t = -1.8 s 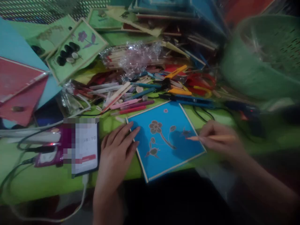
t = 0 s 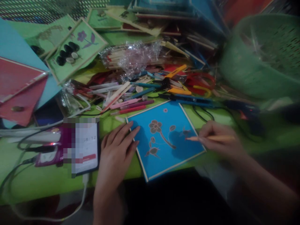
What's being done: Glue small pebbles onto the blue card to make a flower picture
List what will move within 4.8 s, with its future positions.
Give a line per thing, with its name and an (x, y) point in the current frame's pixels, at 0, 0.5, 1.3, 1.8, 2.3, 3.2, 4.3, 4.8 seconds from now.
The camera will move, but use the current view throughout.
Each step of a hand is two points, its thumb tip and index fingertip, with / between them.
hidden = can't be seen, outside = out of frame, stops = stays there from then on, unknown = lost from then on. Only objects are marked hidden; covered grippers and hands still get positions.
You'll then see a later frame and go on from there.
light orange pen: (211, 138) (212, 129) (207, 132) (206, 134) (205, 132) (206, 133) stops
right hand: (197, 138)/(202, 141) (199, 127)/(204, 129) (195, 133)/(199, 134) (193, 134)/(196, 136) stops

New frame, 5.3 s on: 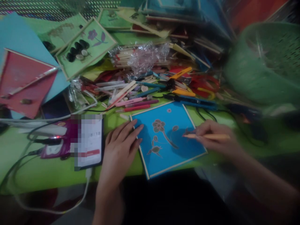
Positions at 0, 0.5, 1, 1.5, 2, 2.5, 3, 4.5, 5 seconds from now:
blue flower card with wooden border: (169, 138) (169, 138) (169, 138) (169, 138) (169, 138) (169, 138) (171, 138) (172, 143) (166, 157)
light orange pen: (208, 136) (208, 136) (208, 136) (225, 128) (217, 131) (225, 129) (229, 126) (202, 124) (211, 126)
left hand: (139, 137)/(144, 127) (139, 137)/(144, 127) (139, 137)/(143, 127) (138, 137)/(144, 126) (139, 137)/(143, 126) (139, 137)/(143, 126) (139, 134)/(135, 118) (135, 143)/(119, 116) (125, 138)/(117, 119)
right hand: (195, 137)/(198, 137) (195, 137)/(198, 138) (196, 136)/(199, 137) (210, 125)/(215, 129) (205, 128)/(210, 133) (210, 126)/(215, 128) (217, 121)/(214, 120) (196, 131)/(193, 123) (202, 131)/(198, 120)

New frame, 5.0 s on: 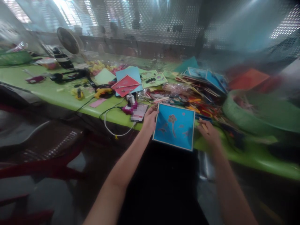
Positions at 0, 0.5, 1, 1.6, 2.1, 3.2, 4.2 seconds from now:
blue flower card with wooden border: (174, 127) (179, 126) (183, 126) (179, 130) (179, 132) (176, 132) (176, 132)
light orange pen: (204, 127) (210, 127) (215, 127) (207, 126) (205, 127) (209, 125) (194, 121)
left hand: (160, 111)/(159, 104) (164, 110)/(163, 105) (168, 111)/(166, 108) (163, 116)/(163, 105) (170, 120)/(171, 117) (166, 106)/(164, 103) (185, 115)/(186, 119)
right hand: (198, 127)/(198, 123) (199, 128)/(203, 122) (202, 127)/(208, 122) (197, 129)/(200, 124) (196, 130)/(199, 125) (204, 125)/(201, 124) (197, 119)/(194, 121)

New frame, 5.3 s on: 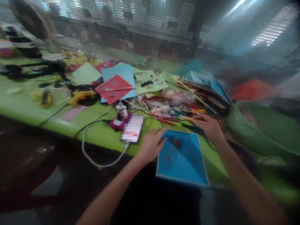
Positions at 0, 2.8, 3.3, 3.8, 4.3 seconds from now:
light orange pen: (195, 119) (182, 111) stops
right hand: (193, 120)/(193, 119) (255, 134)/(259, 133) (255, 127)/(258, 126) unknown

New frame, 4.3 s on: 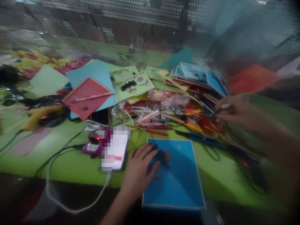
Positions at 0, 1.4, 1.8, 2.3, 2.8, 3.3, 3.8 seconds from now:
small pale pebble: (225, 107) hidden (171, 127) (173, 129) stops
left hand: (155, 160)/(159, 151) (164, 157)/(164, 145) (171, 133)/(168, 127) (177, 129)/(174, 126) (173, 131)/(173, 127) (174, 129)/(172, 127) (176, 131)/(172, 128)
right hand: (205, 118)/(205, 115) (168, 133)/(164, 133) (175, 126)/(178, 126) (176, 127)/(175, 129) (175, 127)/(177, 130) (176, 129)/(173, 132) (177, 129)/(176, 132)

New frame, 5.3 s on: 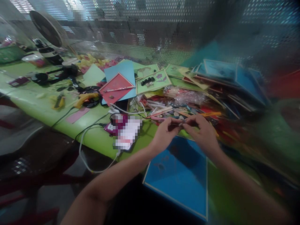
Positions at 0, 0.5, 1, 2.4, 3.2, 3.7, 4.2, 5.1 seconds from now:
right hand: (184, 124)/(186, 126) (183, 126)/(185, 132) (182, 126)/(186, 133) (182, 127)/(186, 135) (184, 126)/(187, 133) (184, 128)/(188, 136) (186, 127)/(192, 135) (187, 126)/(188, 133)

